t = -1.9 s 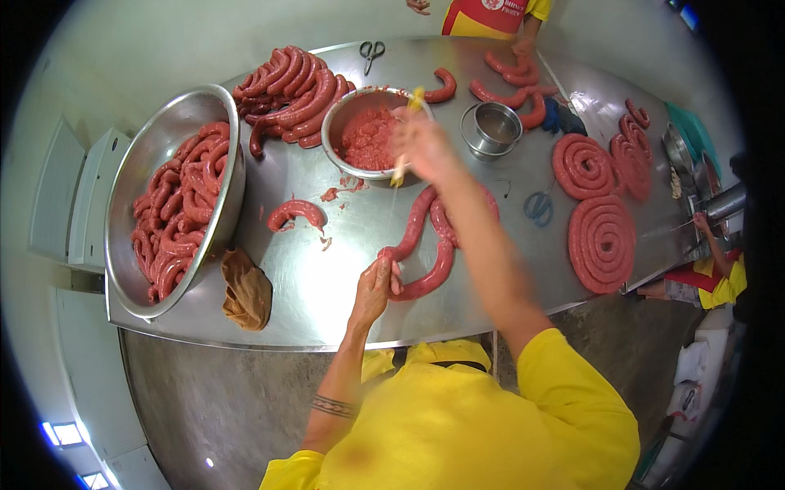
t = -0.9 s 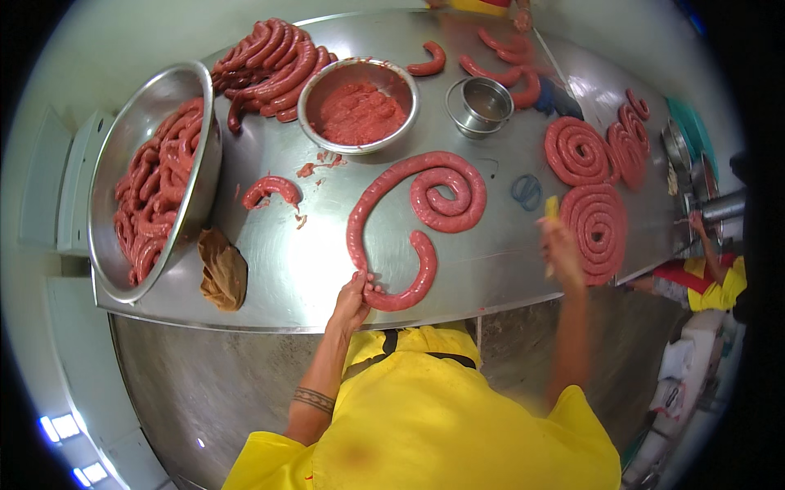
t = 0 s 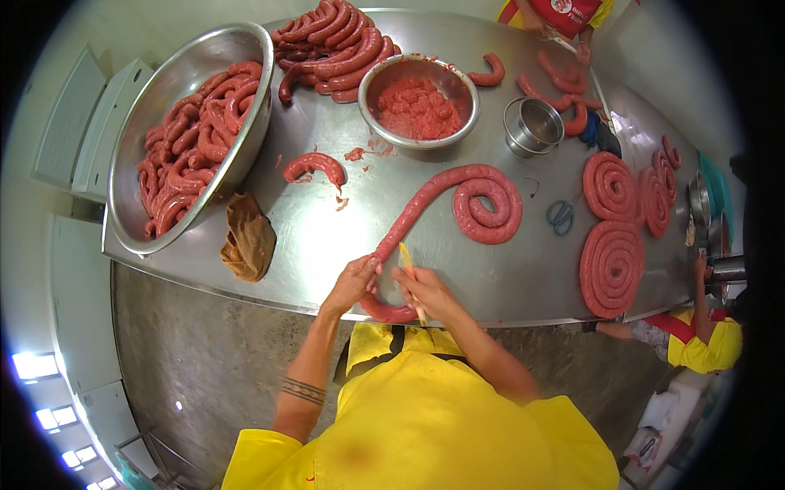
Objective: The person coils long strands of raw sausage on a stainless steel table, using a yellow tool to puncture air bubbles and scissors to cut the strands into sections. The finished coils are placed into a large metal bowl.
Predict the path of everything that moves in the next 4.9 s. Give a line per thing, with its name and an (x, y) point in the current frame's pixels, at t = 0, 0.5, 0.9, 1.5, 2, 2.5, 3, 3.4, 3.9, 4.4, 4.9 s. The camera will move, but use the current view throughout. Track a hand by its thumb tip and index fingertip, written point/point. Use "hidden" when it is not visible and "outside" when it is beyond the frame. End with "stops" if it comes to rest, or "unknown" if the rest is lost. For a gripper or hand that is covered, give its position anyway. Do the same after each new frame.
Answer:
yellow twine needle: (412, 284) (380, 254) (412, 276) (361, 333) (497, 116) (429, 280) (462, 206) (512, 286) (353, 273) (457, 300) (397, 231)
long raw sausage strand: (442, 181) (430, 187) (427, 186) (437, 185) (448, 179) (444, 186) (429, 193) (437, 185) (432, 200) (420, 193) (446, 189)
left hand: (376, 259)/(381, 274) (369, 261)/(377, 272) (371, 258)/(374, 264) (376, 238)/(383, 247) (386, 248)/(400, 257) (367, 275)/(371, 271) (377, 273)/(380, 275) (368, 276)/(373, 278) (348, 282)/(352, 278) (357, 287)/(359, 288) (360, 291)/(365, 301)
right hand: (397, 273)/(398, 287) (359, 244)/(368, 262) (395, 271)/(401, 268) (369, 340)/(362, 348) (499, 100)/(490, 93) (422, 286)/(419, 271) (467, 185)/(457, 186) (504, 272)/(501, 272) (353, 285)/(349, 281) (448, 289)/(444, 289) (404, 209)/(398, 215)

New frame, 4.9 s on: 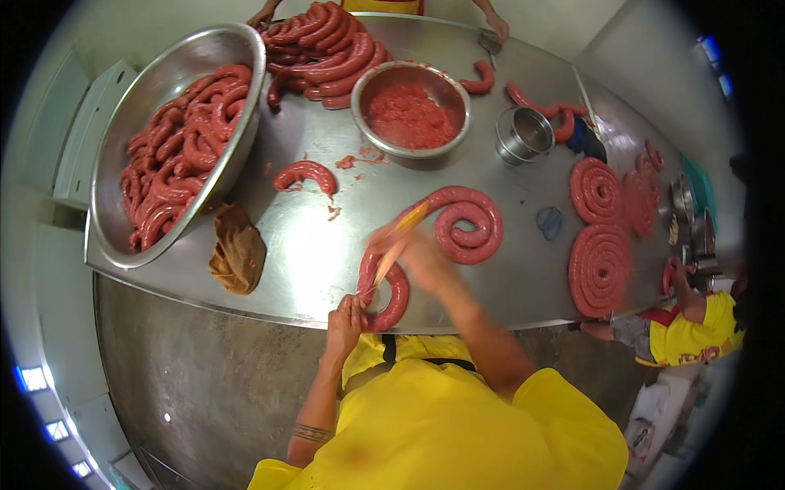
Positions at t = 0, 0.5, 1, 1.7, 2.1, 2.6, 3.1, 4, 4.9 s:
yellow twine needle: (399, 243) (511, 261) (520, 266) (544, 242) (527, 322) (506, 290) (527, 357) (493, 304) (464, 280)
long raw sausage strand: (439, 197) (428, 195) (394, 183) (383, 200) (392, 206) (387, 220) (371, 217) stops
left hand: (355, 301)/(360, 311) (395, 309)/(400, 313) (428, 306)/(436, 285) (468, 294)/(470, 304) (494, 295)/(492, 306) (486, 284)/(479, 286) (441, 291)/(448, 295) (463, 284)/(464, 294) (434, 299)/(435, 296)
right hand: (406, 221)/(399, 227) (512, 241)/(507, 237) (509, 249)/(506, 245) (542, 221)/(538, 218) (530, 300)/(520, 298) (495, 273)/(493, 275) (523, 350)/(513, 354) (489, 306)/(479, 304) (469, 287)/(465, 275)

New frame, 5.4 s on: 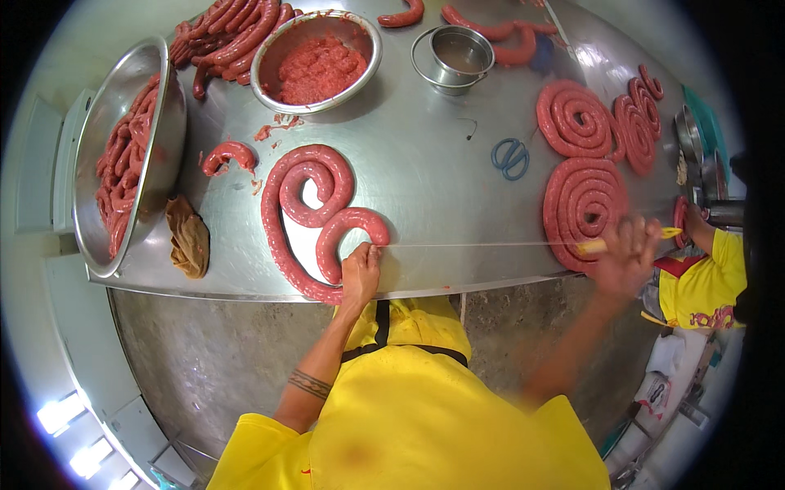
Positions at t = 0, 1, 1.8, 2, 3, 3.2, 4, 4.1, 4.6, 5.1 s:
yellow twine needle: (627, 240) (402, 248) (492, 277) (388, 221) (548, 343) (509, 315) (480, 185) (481, 192) (309, 311) (284, 114)
long raw sausage strand: (271, 198) (266, 205) (259, 199) (262, 198) (308, 167) (316, 178) (293, 173) (298, 174) (302, 179) (300, 191)
left hand: (374, 244)/(375, 251) (373, 260)/(376, 262) (356, 280)/(361, 270) (272, 226)/(252, 221) (296, 200)/(310, 215) (312, 228)/(320, 242) (295, 204)/(311, 213) (302, 217)/(314, 229) (274, 200)/(288, 214) (284, 223)/(307, 236)
right hand: (631, 215)/(627, 219) (401, 259)/(396, 247) (487, 265)/(487, 266) (372, 234)/(385, 210) (547, 327)/(543, 332) (505, 300)/(504, 305) (459, 183)/(482, 178) (465, 189)/(481, 185) (307, 317)/(309, 316) (275, 93)/(271, 93)

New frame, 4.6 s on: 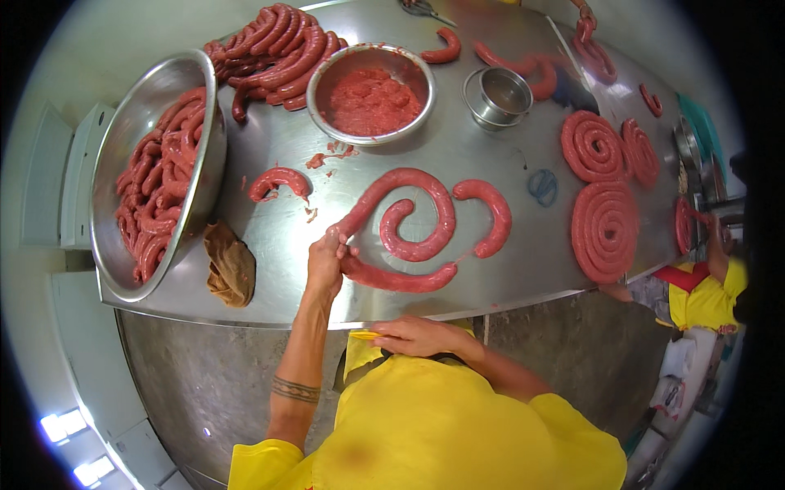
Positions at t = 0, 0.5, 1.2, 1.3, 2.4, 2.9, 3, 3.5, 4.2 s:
yellow twine needle: (378, 336) (351, 144) (392, 245) (366, 237) (349, 247) (423, 140) (454, 177) (276, 274) (404, 274)
long raw sausage strand: (362, 208) (364, 220) (347, 227) (347, 227) (317, 252) (308, 246) (318, 245) (323, 235) (307, 257)
left hand: (333, 229)/(348, 242) (349, 251)/(370, 264) (329, 266)/(332, 257) (328, 267)/(330, 257) (307, 287)/(308, 283) (314, 285)/(314, 288) (309, 283)/(311, 285) (280, 289)/(284, 289) (297, 288)/(306, 293)
right hand: (378, 342)/(376, 341) (342, 122)/(337, 122) (393, 259)/(387, 243) (373, 252)/(367, 239) (351, 260)/(342, 245) (411, 132)/(402, 144) (445, 169)/(442, 180) (277, 280)/(273, 275) (385, 253)/(387, 246)

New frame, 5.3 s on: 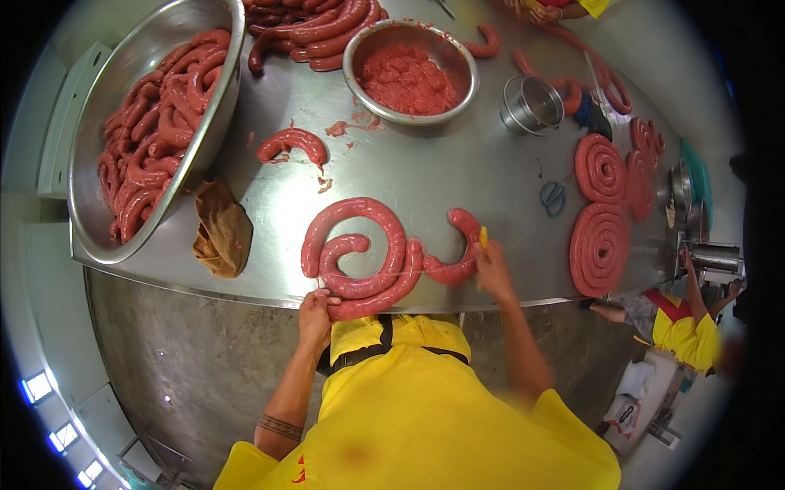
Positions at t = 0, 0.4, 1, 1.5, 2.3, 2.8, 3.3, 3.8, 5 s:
yellow twine needle: (482, 255) (444, 155) (570, 220) (548, 307) (477, 263) (591, 247) (490, 247) (575, 265) (643, 257)
long raw sausage strand: (314, 236) (350, 298) (371, 293) (400, 297) (393, 303) (399, 300) (396, 302) (426, 302) (386, 299)
left hand: (327, 292)/(333, 290) (405, 295)/(403, 290) (436, 269)/(427, 255) (471, 267)/(475, 281) (454, 257)/(448, 263) (471, 268)/(464, 276) (456, 252)/(452, 250) (450, 258)/(454, 262) (453, 246)/(449, 245)
right hand: (476, 239)/(475, 237) (441, 153)/(434, 145) (586, 203)/(578, 211) (556, 291)/(549, 291) (476, 267)/(467, 264) (602, 239)/(595, 244) (480, 253)/(478, 244) (576, 254)/(569, 253) (670, 258)/(664, 254)

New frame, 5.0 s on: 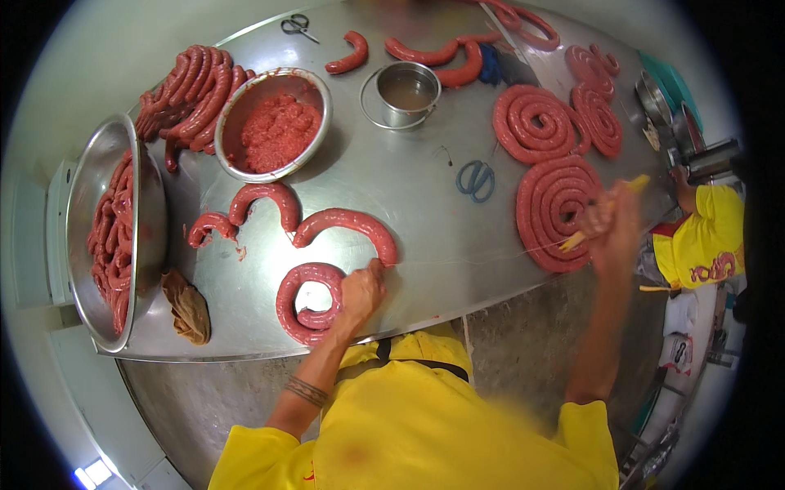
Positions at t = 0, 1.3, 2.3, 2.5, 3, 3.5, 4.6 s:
yellow twine needle: (604, 213) (394, 262) (351, 268) (393, 253) (627, 282) (365, 272) (631, 269)
long raw sausage strand: (321, 337) (336, 336) (365, 316) (374, 303) (325, 342) (377, 309) (317, 339)
left hand: (375, 271)/(373, 270) (381, 271)/(382, 270) (358, 272)/(359, 267) (371, 268)/(375, 270) (382, 268)/(382, 267) (375, 279)/(375, 275) (376, 314)/(378, 306)
right hand: (643, 201)/(633, 198) (399, 259)/(389, 252) (371, 271)/(359, 262) (390, 262)/(385, 251) (637, 264)/(628, 266) (386, 278)/(381, 269) (635, 251)/(630, 254)

